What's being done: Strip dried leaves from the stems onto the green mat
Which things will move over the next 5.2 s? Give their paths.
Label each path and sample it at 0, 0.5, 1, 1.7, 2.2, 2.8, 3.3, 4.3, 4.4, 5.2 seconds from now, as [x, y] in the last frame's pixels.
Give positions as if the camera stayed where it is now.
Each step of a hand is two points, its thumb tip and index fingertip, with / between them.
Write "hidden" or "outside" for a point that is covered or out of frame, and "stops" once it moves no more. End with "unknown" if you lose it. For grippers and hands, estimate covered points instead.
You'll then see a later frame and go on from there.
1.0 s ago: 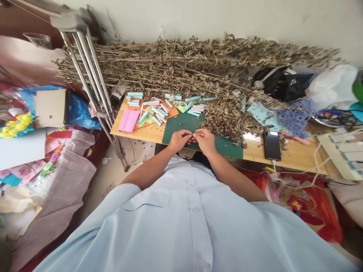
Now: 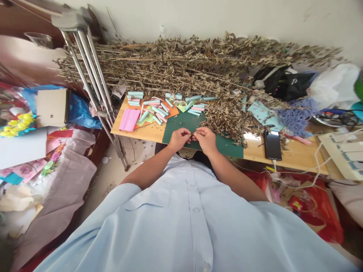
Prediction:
small dried leafy sprig: [193, 134] [192, 133] [193, 133] [192, 134] [193, 133] [194, 133] [195, 132] [194, 132] [194, 132] [193, 146]
left hand: [191, 136]/[190, 134] [194, 134]/[191, 134] [193, 133]/[191, 134] [193, 135]/[190, 134] [191, 133]/[189, 133] [190, 133]/[191, 130] [191, 136]/[195, 129] [190, 136]/[194, 130] [190, 136]/[194, 130] [188, 131]/[191, 129]
right hand: [194, 132]/[196, 130] [193, 135]/[193, 132] [195, 135]/[194, 131] [193, 134]/[194, 132] [196, 134]/[197, 131] [199, 134]/[198, 131] [198, 136]/[196, 130] [198, 136]/[195, 128] [198, 135]/[195, 129] [196, 149]/[193, 145]

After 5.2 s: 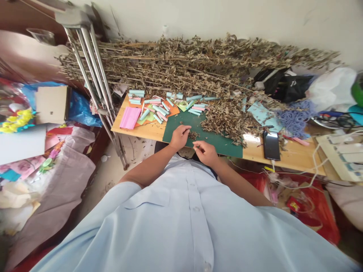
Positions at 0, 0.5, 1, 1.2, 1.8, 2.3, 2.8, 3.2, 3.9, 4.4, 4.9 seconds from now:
small dried leafy sprig: hidden hidden [221, 125] [220, 123] [191, 129] stops
right hand: [196, 148]/[193, 144] [212, 136]/[212, 132] [222, 125]/[221, 124] [220, 123]/[220, 123] [193, 131]/[192, 131] [192, 131]/[190, 129] [193, 130]/[190, 129] [193, 131]/[192, 131] [194, 132]/[194, 127] [194, 131]/[194, 128] [194, 132]/[194, 134]

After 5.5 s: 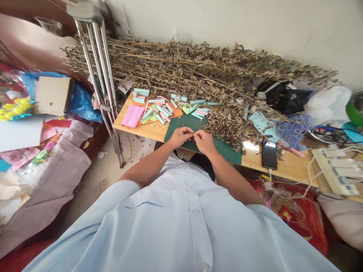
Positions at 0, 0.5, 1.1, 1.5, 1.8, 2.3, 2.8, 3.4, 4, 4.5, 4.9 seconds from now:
right hand: [195, 135]/[195, 138] [197, 134]/[195, 137] [194, 153]/[194, 155] [195, 136]/[193, 136] [194, 133]/[192, 134] [195, 131]/[194, 133] [196, 131]/[196, 128] [198, 130]/[199, 127] [195, 133]/[195, 128] [197, 138]/[195, 135] [195, 144]/[194, 142]

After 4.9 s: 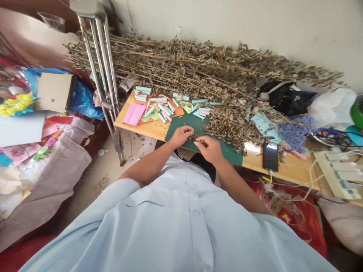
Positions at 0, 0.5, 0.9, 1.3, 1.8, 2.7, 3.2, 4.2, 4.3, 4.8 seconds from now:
right hand: [196, 144]/[196, 143] [239, 233]/[250, 244] unknown

